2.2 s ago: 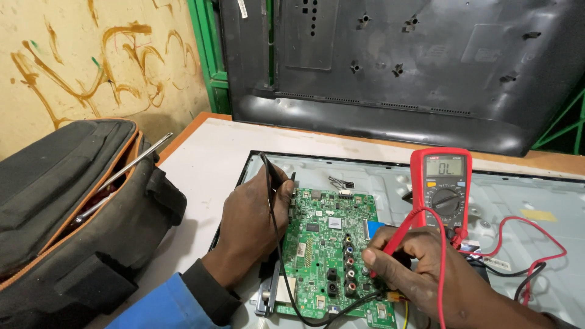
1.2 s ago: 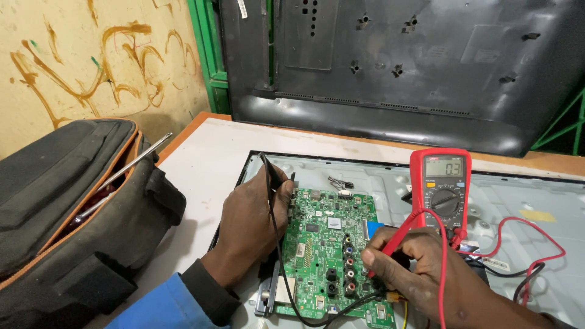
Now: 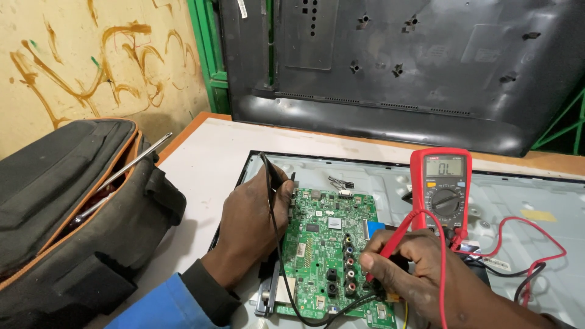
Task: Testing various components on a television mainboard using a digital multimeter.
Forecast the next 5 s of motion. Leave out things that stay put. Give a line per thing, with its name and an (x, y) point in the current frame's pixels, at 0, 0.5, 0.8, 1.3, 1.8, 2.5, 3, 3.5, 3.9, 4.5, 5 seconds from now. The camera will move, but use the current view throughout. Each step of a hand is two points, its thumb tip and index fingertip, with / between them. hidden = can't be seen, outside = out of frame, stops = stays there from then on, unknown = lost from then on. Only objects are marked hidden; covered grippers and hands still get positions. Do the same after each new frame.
red multimeter probe: (392, 244) (392, 243) (393, 241) (394, 240) (394, 240) (415, 213) (413, 211) (401, 217) (383, 234) (391, 215) (369, 216)
right hand: (362, 255)/(371, 275) (363, 254)/(374, 275) (364, 249)/(375, 275) (366, 249)/(373, 274) (365, 250)/(375, 274) (385, 213)/(388, 236) (391, 206)/(382, 228) (378, 217)/(370, 224) (369, 238)/(365, 230) (374, 220)/(378, 228) (354, 223)/(370, 222)

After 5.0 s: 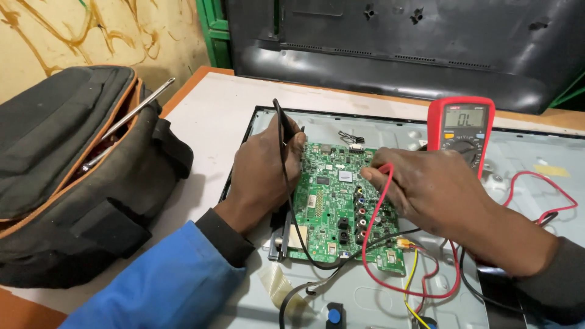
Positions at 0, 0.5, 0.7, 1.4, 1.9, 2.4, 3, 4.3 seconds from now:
red multimeter probe: (384, 169) (388, 177) (393, 175) (398, 172) (400, 170) (397, 169) stops
black multimeter probe: (284, 122) (284, 123) (284, 122) (299, 129) (323, 155) (324, 154) (326, 155) (323, 159)
left hand: (298, 135)/(294, 137) (299, 135)/(294, 136) (298, 136)/(294, 137) (314, 142)/(312, 144) (344, 175)/(336, 174) (344, 174)/(339, 174) (347, 177)/(338, 175) (347, 176)/(337, 179)
right hand: (369, 176)/(384, 176) (373, 182)/(384, 187) (377, 178)/(380, 183) (379, 172)/(362, 184) (381, 170)/(366, 186) (384, 165)/(367, 184) (385, 158)/(365, 185) (381, 162)/(365, 186)

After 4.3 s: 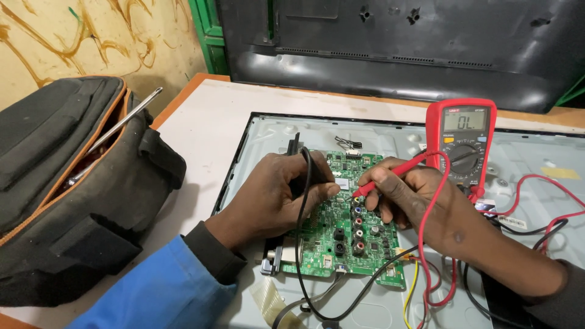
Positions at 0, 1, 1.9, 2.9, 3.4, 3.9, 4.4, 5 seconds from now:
red multimeter probe: (391, 175) (393, 171) (375, 163) (367, 164) (366, 164) (365, 161) (385, 146) (475, 94)
black multimeter probe: (314, 169) (304, 155) (300, 122) (296, 122) stops
left hand: (338, 187)/(328, 190) (334, 174)/(328, 178) (324, 134)/(321, 141) (320, 135)/(319, 146) (320, 136)/(319, 146) (322, 135)/(320, 145) (322, 137)/(323, 145) (319, 139)/(320, 147)
right hand: (376, 170)/(360, 195) (376, 167)/(361, 192) (369, 162)/(348, 158) (361, 167)/(344, 160) (358, 165)/(342, 162) (355, 161)/(343, 157) (373, 153)/(349, 134) (449, 133)/(441, 99)

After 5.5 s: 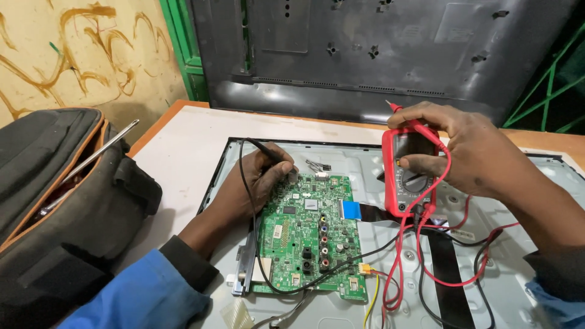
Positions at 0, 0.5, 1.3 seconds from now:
red multimeter probe: (417, 126) (416, 116) (333, 191)
right hand: (399, 165)/(391, 127) (390, 138)/(388, 117) (320, 193)/(312, 187)

